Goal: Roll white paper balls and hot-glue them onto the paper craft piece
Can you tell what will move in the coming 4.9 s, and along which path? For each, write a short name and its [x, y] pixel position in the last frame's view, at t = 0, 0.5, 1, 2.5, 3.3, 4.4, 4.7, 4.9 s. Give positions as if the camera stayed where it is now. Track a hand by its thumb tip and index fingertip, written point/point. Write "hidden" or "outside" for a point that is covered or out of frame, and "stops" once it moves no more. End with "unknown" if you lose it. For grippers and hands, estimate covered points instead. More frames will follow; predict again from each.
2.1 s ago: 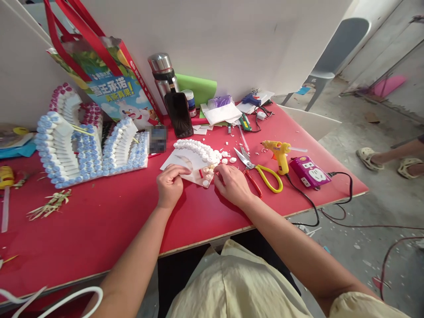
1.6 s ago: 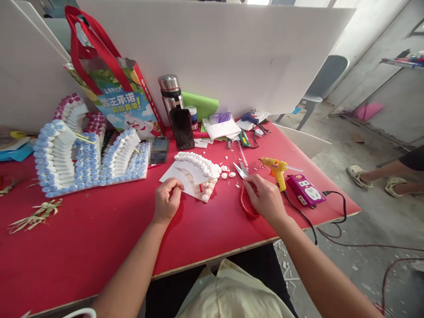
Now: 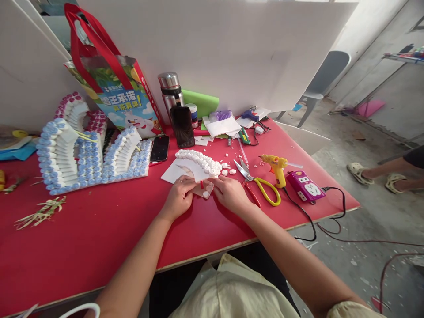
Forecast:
white paper ball: [225, 172] [225, 172] [225, 172] [225, 172] [225, 172] [231, 186] [220, 207] [221, 213]
left hand: [194, 188]/[207, 184] [201, 190]/[207, 185] [200, 187]/[207, 185] [199, 186]/[198, 185] [203, 187]/[208, 183] [195, 190]/[197, 187] [220, 217]/[222, 201] [220, 217]/[225, 208]
right hand: [214, 186]/[208, 180] [214, 188]/[207, 181] [211, 188]/[206, 182] [230, 188]/[222, 185] [240, 192]/[233, 189] [231, 189]/[230, 186] [223, 212]/[220, 209] [222, 215]/[219, 219]

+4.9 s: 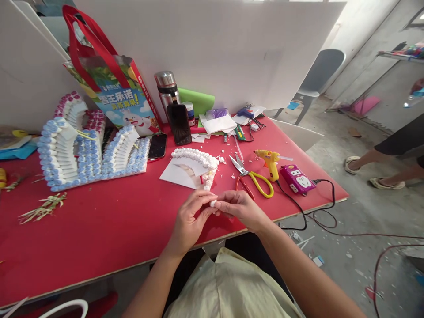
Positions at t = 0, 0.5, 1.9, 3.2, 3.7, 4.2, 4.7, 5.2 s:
yellow hot glue gun: [270, 159] [270, 159] [261, 172] [259, 174] [231, 194] [238, 193] [243, 184] [245, 179]
white paper ball: [213, 203] [201, 199] [189, 192] [195, 195] [193, 190] [209, 192] [170, 191] [187, 186]
white paper ball: hidden [209, 206] [193, 204] hidden hidden hidden hidden [219, 190]
left hand: [213, 207]/[218, 199] [201, 201]/[200, 195] [191, 192]/[189, 192] [195, 197]/[194, 198] [193, 191]/[194, 190] [208, 193]/[210, 191] [169, 196]/[170, 188] [185, 190]/[185, 182]
right hand: [215, 204]/[212, 209] [273, 172]/[275, 179] [250, 179]/[244, 178] [250, 180]/[246, 179] [217, 202]/[219, 197] [223, 201]/[225, 196] [231, 189]/[231, 186] [235, 184]/[232, 192]

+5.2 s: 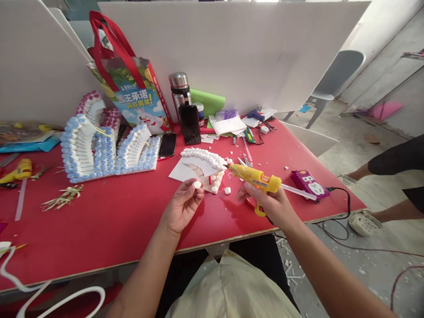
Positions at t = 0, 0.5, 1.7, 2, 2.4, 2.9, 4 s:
yellow hot glue gun: [257, 181] [240, 193] [241, 194] [244, 191] [259, 181] [256, 182] [255, 181]
white paper ball: [197, 185] [203, 184] [205, 184] [206, 187] [198, 188] [207, 187] [209, 186]
left hand: [195, 189]/[194, 181] [201, 187]/[201, 182] [204, 188]/[202, 182] [205, 191]/[205, 184] [200, 190]/[197, 185] [210, 191]/[210, 189] [208, 189]/[211, 189]
right hand: [246, 186]/[242, 194] [231, 204]/[234, 215] [232, 205]/[238, 216] [234, 200]/[237, 211] [252, 183]/[247, 191] [247, 184]/[243, 191] [247, 183]/[243, 192]

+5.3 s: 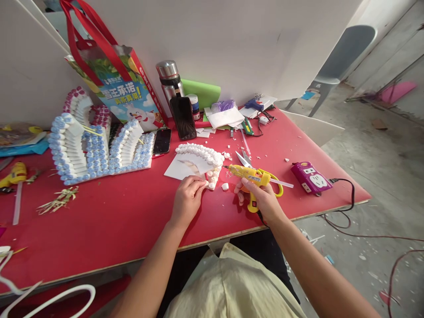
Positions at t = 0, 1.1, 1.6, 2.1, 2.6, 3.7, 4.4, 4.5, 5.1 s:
yellow hot glue gun: [252, 177] [253, 177] [253, 177] [261, 177] [271, 178] [252, 198] [248, 198] [249, 196] [252, 194]
white paper ball: [225, 186] [225, 186] [225, 186] [225, 186] hidden [198, 187] [196, 184] [196, 184] [203, 183]
left hand: [204, 185]/[208, 185] [200, 193]/[212, 183] [201, 192]/[212, 183] [203, 196]/[214, 185] [223, 194]/[232, 192] [197, 191]/[198, 181] [200, 189]/[201, 180] [201, 190]/[202, 180] [204, 184]/[203, 179]
right hand: [244, 179]/[241, 188] [244, 179]/[241, 189] [244, 179]/[241, 188] [252, 178]/[246, 187] [263, 180]/[255, 188] [243, 206]/[235, 211] [238, 205]/[233, 210] [239, 203]/[234, 208] [244, 201]/[238, 207]

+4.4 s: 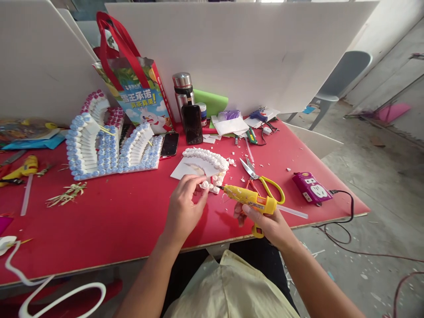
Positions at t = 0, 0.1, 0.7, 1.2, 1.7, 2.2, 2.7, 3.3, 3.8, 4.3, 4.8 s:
white paper ball: [205, 185] [205, 185] [212, 184] [215, 185] stops
left hand: [209, 190]/[210, 181] [210, 190]/[211, 182] [213, 185]/[211, 181] [214, 186]/[215, 183] [215, 186]/[217, 184] [216, 187]/[217, 183] [216, 187]/[216, 183] [215, 186]/[215, 187] stops
right hand: [244, 207]/[239, 212] [245, 205]/[240, 210] [250, 203]/[244, 210] [249, 204]/[248, 215] [245, 208]/[246, 219] [244, 208]/[245, 220] [243, 212]/[244, 223] [245, 210]/[245, 223] [245, 210]/[251, 230] [244, 211]/[253, 232] [248, 213]/[243, 211]

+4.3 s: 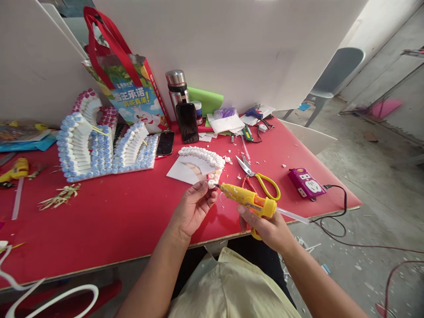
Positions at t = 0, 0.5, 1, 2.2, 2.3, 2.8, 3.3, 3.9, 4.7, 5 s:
yellow hot glue gun: [251, 201] [255, 200] [253, 200] [256, 199] [261, 198] [255, 181] stops
white paper ball: [211, 184] [212, 184] [213, 186] [211, 183] [209, 182] [210, 162] [210, 164] [211, 164] [214, 163] [215, 164]
left hand: [211, 185]/[211, 185] [211, 185]/[211, 185] [212, 186]/[213, 186] [210, 185]/[209, 181] [207, 183]/[206, 178] [209, 165]/[211, 159] [210, 166]/[211, 163] [217, 167]/[211, 167] [209, 167]/[215, 165] [212, 167]/[216, 165]
right hand: [238, 209]/[247, 229] [242, 210]/[237, 209] [240, 207]/[241, 221] [245, 205]/[245, 220] [252, 202]/[245, 214] [252, 180]/[242, 192] stops

